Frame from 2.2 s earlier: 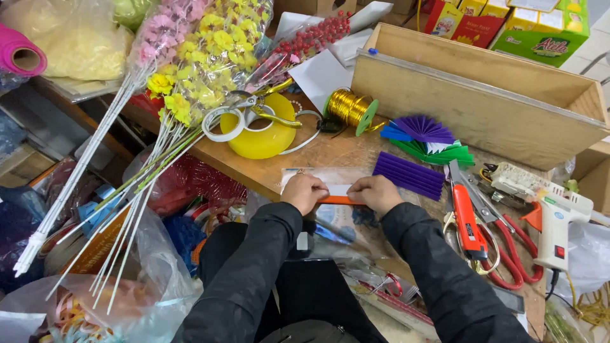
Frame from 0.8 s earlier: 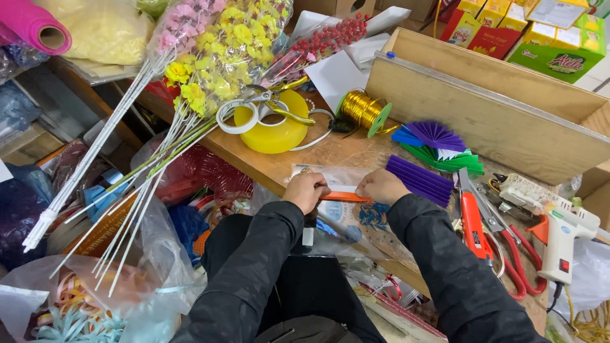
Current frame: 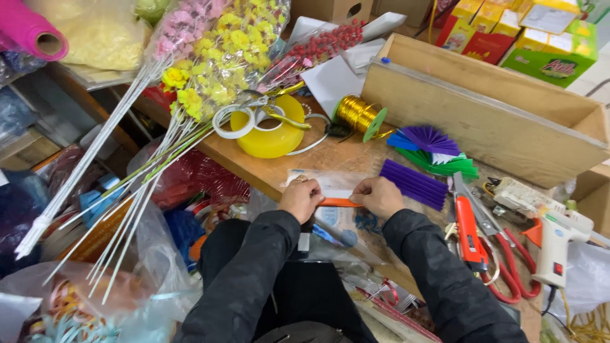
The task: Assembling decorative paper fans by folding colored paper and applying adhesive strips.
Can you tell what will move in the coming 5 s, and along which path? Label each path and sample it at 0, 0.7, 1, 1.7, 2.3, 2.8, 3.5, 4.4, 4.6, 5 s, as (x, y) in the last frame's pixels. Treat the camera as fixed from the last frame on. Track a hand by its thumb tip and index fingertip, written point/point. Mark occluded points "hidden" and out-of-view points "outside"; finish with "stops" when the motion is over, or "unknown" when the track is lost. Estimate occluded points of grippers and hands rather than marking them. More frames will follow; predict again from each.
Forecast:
left hand: (323, 198)/(318, 195) (328, 202)/(319, 198) (328, 203)/(319, 198) (343, 214)/(336, 196) (343, 224)/(334, 200) (341, 226)/(335, 201) (310, 218)/(312, 202) (326, 215)/(337, 196) (330, 214)/(336, 204) (330, 219)/(331, 218)
right hand: (352, 199)/(354, 196) (351, 206)/(346, 198) (335, 219)/(336, 201) (335, 222)/(335, 204) (363, 218)/(360, 204) (354, 222)/(357, 200) (343, 227)/(347, 202) (349, 206)/(348, 197) (354, 211)/(345, 207) (348, 219)/(352, 218)

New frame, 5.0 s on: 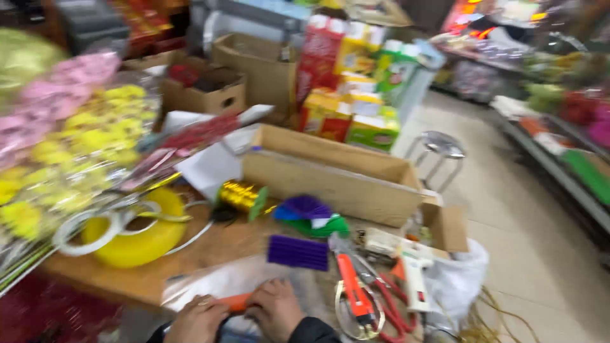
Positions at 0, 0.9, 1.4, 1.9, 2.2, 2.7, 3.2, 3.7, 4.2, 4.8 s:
orange and white folded paper: (234, 303) (237, 301) (237, 298) (238, 299) (239, 299) (243, 304) (227, 333) (241, 337) outside outside
left hand: (228, 313)/(230, 311) (228, 297)/(226, 297) (227, 299)/(226, 299) (227, 301)/(224, 299) (230, 304)/(226, 293) (226, 309)/(234, 302) (216, 342)/(220, 327) outside/(225, 329) outside/(230, 342) outside
right hand: (243, 311)/(247, 308) (247, 295)/(250, 293) (248, 296)/(252, 293) (249, 297)/(253, 294) (248, 305)/(249, 294) (249, 309)/(244, 301) (238, 338)/(235, 319) (245, 342)/(243, 326) outside outside

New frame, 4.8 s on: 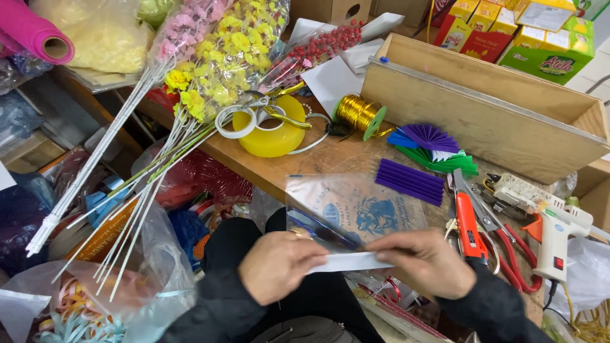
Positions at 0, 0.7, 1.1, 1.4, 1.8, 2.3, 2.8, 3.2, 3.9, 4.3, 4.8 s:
orange and white folded paper: (348, 262) (366, 261) (316, 225) (313, 197) (338, 224) (343, 222) (345, 229) (346, 240) (344, 245) (342, 261) (340, 267)
left hand: (322, 259)/(326, 256) (356, 262)/(352, 262) (310, 229)/(313, 233) (315, 205)/(318, 208) (313, 220)/(311, 202) (336, 225)/(338, 215) (330, 231)/(336, 225) (319, 242)/(331, 238) (336, 252)/(326, 254) (336, 274)/(328, 281) (309, 281)/(309, 285)
right hand: (380, 260)/(368, 251) (364, 265)/(361, 251) (421, 218)/(415, 212) (328, 237)/(327, 221) (363, 230)/(355, 221) (356, 227)/(352, 218) (362, 232)/(358, 231) (371, 244)/(363, 247) (334, 257)/(330, 243) (344, 272)/(340, 274) (375, 271)/(359, 272)

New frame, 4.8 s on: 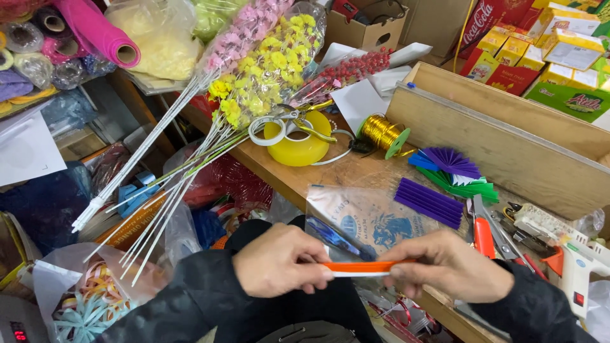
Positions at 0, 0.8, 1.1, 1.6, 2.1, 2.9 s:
orange and white folded paper: (360, 269) (352, 271) (350, 211) (334, 234) (340, 221) (369, 224)
left hand: (331, 277)/(330, 282) (315, 267)/(325, 262) (341, 236)/(341, 214) (320, 210)/(334, 208) (342, 210)/(349, 210) (366, 249)/(369, 239)
right hand: (393, 276)/(377, 277) (408, 282)/(380, 269) (377, 255)/(369, 231) (369, 267)/(372, 240) (369, 264)/(376, 236) (393, 261)/(390, 246)

